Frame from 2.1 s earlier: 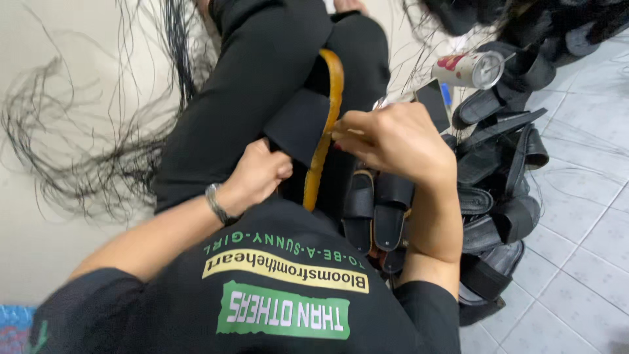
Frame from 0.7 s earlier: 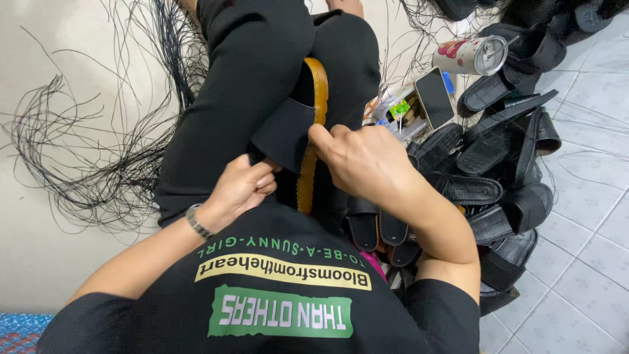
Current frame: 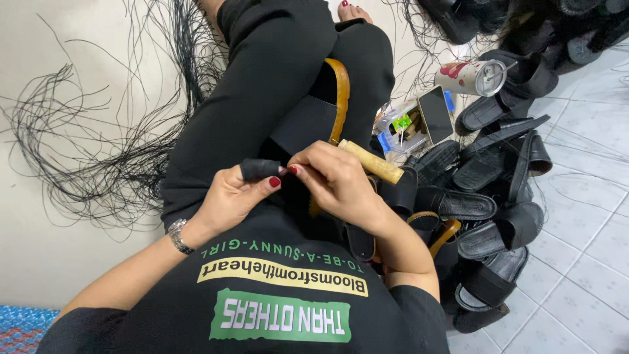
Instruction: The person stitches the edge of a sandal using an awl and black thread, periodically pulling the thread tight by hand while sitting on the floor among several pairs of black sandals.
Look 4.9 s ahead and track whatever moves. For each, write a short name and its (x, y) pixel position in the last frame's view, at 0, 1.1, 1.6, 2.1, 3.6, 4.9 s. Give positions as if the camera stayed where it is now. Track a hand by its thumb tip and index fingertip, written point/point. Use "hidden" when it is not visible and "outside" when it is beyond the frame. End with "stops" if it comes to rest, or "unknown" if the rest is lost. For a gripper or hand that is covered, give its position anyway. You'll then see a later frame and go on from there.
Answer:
wooden-handled awl: (366, 159) (408, 177) (395, 188) (580, 210) (370, 148) (357, 147)
black stitching thread: (285, 170) (361, 152) (350, 161) (367, 151) hidden (281, 168)
left hand: (280, 179)/(282, 175) (272, 158)/(270, 148) (246, 151)/(243, 137) (99, 126)/(92, 115) (237, 130)/(182, 37) (269, 180)/(277, 170)
right hand: (290, 167)/(285, 166) (417, 192)/(410, 175) (369, 189)/(365, 184) (568, 184)/(578, 188) (359, 153)/(341, 134) (338, 157)/(336, 137)

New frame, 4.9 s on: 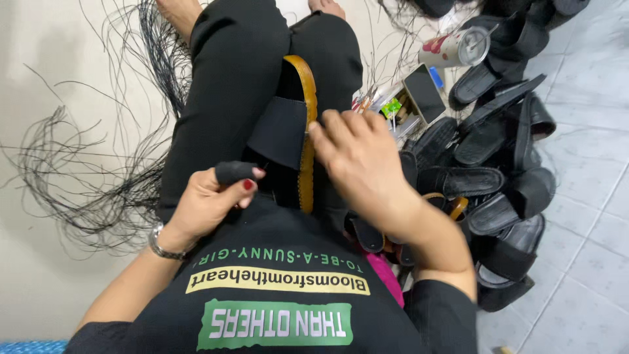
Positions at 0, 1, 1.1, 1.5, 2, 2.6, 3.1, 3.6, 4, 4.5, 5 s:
black slide sandal with tan sole: (289, 133) (287, 130) (288, 130) (288, 130) (288, 130) (298, 134) (305, 137) (299, 136) (296, 137) (299, 133) (298, 132)
wooden-handled awl: (326, 136) (395, 153) (361, 166) (354, 165) (500, 164) (330, 149) (323, 146) (313, 133) (311, 131) stops
black stitching thread: (263, 169) (340, 141) (329, 138) (319, 147) (347, 134) hidden hidden hidden hidden hidden hidden
left hand: (254, 183)/(260, 173) (259, 161)/(251, 166) (223, 159)/(215, 144) (212, 154)/(203, 140) (125, 156)/(121, 151) (230, 179)/(220, 162) (225, 174)/(200, 194) (231, 171)/(219, 186) (234, 167)/(235, 170) (237, 167)/(238, 167) (235, 163)/(236, 165)
right hand: (314, 149)/(307, 130) (410, 171)/(387, 149) (380, 173)/(368, 163) (327, 167)/(325, 168) (514, 143)/(516, 138) (305, 139)/(317, 118) (314, 138)/(317, 143) (308, 129)/(311, 132) stops

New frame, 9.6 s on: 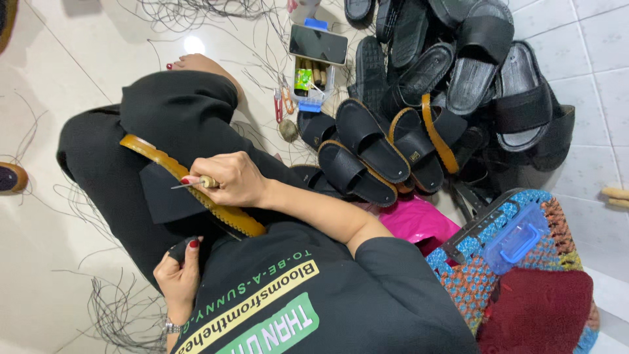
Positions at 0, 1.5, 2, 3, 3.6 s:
wooden-handled awl: (202, 182) (207, 179) (210, 179) (227, 170) (225, 168)
left hand: (194, 244)/(197, 242) (198, 244)/(203, 244) (198, 244)/(204, 246) (183, 257)/(186, 253) (179, 253)/(183, 253)
right hand: (188, 180)/(203, 182) (190, 180)/(203, 181) (190, 180)/(204, 182) (203, 174)/(216, 176) (198, 168)/(214, 172)

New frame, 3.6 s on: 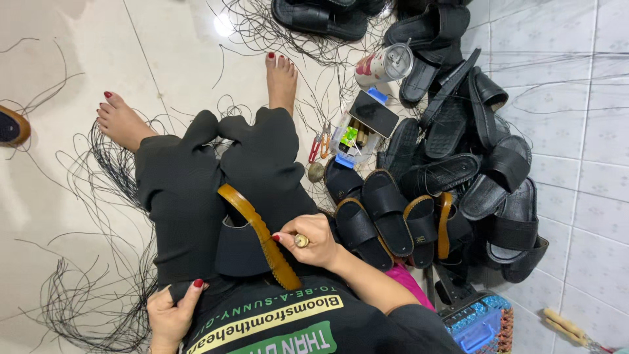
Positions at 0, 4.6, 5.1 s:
black slide sandal with tan sole: (250, 242) (237, 234) (237, 234)
wooden-handled awl: (299, 240) (330, 24) (328, 142)
all-black slide sandal: hidden (310, 9) (321, 31)
right hand: (276, 235)/(284, 238) (323, 1)/outside (321, 142)/(317, 131)

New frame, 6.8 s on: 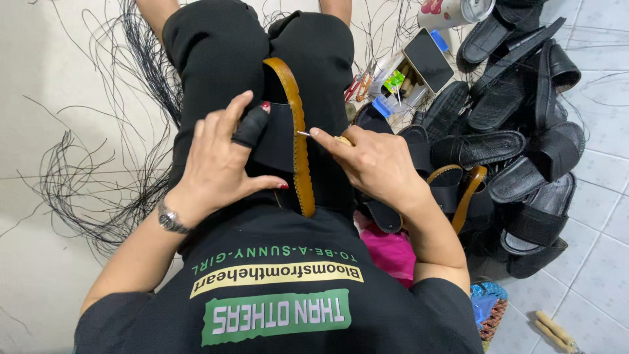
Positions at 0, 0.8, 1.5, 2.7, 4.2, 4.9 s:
wooden-handled awl: (336, 141) (323, 132) (318, 145) (342, 144) (349, 152) (445, 130)
black stitching thread: hidden hidden hidden (260, 203) (317, 136) (333, 135)
left hand: (283, 186)/(262, 107) (301, 171)/(279, 101) (230, 206)/(235, 193) (236, 216)/(243, 206) (212, 167)/(203, 153) (137, 177)/(126, 167)
right hand: (335, 148)/(314, 129) (332, 148)/(301, 125) (314, 150)/(296, 136) (277, 199)/(263, 185) (323, 157)/(330, 130) (431, 100)/(422, 105)

